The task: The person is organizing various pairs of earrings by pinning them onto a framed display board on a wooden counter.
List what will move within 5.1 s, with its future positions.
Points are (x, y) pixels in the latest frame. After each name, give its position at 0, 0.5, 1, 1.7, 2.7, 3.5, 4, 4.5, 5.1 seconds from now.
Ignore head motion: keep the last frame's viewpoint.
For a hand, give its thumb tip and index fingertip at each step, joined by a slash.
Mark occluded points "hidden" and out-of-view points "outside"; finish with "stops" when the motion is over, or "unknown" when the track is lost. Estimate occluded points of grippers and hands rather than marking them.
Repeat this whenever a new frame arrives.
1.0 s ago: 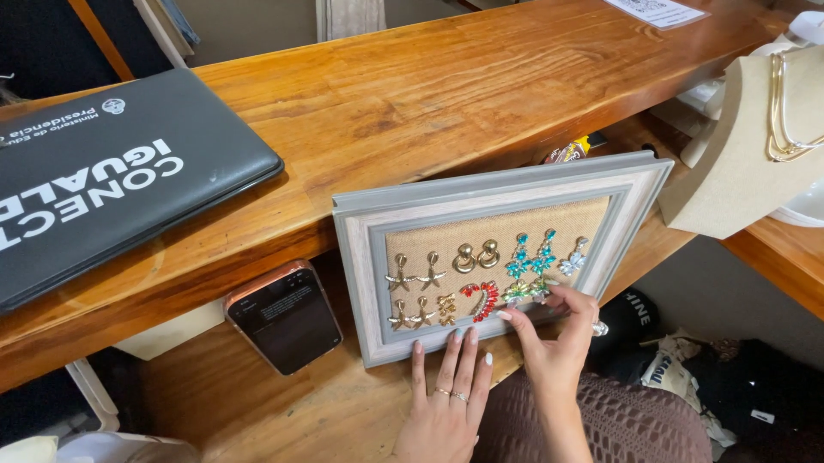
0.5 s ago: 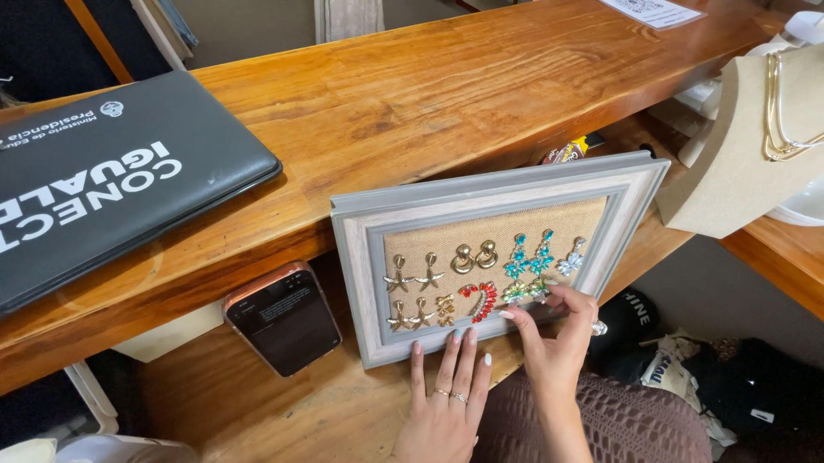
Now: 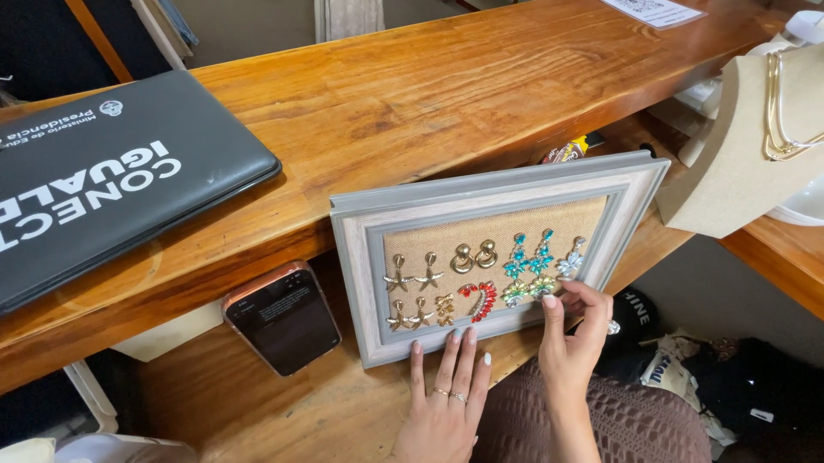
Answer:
left hand: (477, 421)/(488, 355) (480, 410)/(489, 355) (477, 399)/(487, 356) (477, 395)/(486, 356) (477, 392)/(485, 356) (476, 391)/(485, 357) (475, 392)/(484, 356) (477, 394)/(485, 359) (478, 387)/(483, 360)
right hand: (553, 296)/(565, 285) (540, 298)/(554, 292) (538, 234)/(558, 237) (560, 229)/(571, 232) (543, 218)/(577, 223) (516, 247)/(535, 253) (520, 232)/(538, 237) (525, 220)/(541, 228) (526, 222)/(539, 226)

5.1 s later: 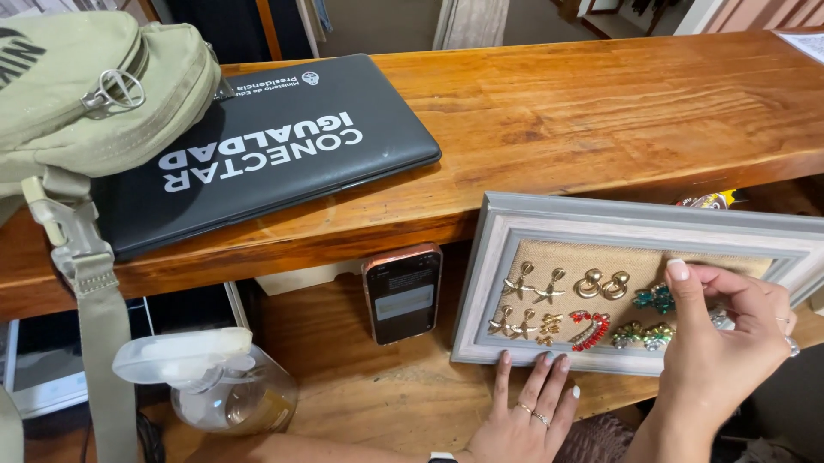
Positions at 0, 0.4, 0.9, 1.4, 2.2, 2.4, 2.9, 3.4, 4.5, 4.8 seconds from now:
teal crystal drop earring: (668, 297) (685, 290) (669, 298) (664, 298) (683, 291) stops
right hand: (674, 262)/(689, 270) (668, 264)/(683, 283) (673, 264)/(679, 279) (674, 265)/(681, 281) (692, 294)/(721, 304) (674, 311)/(696, 321) (631, 342)/(636, 354) (630, 337)/(632, 353) stops

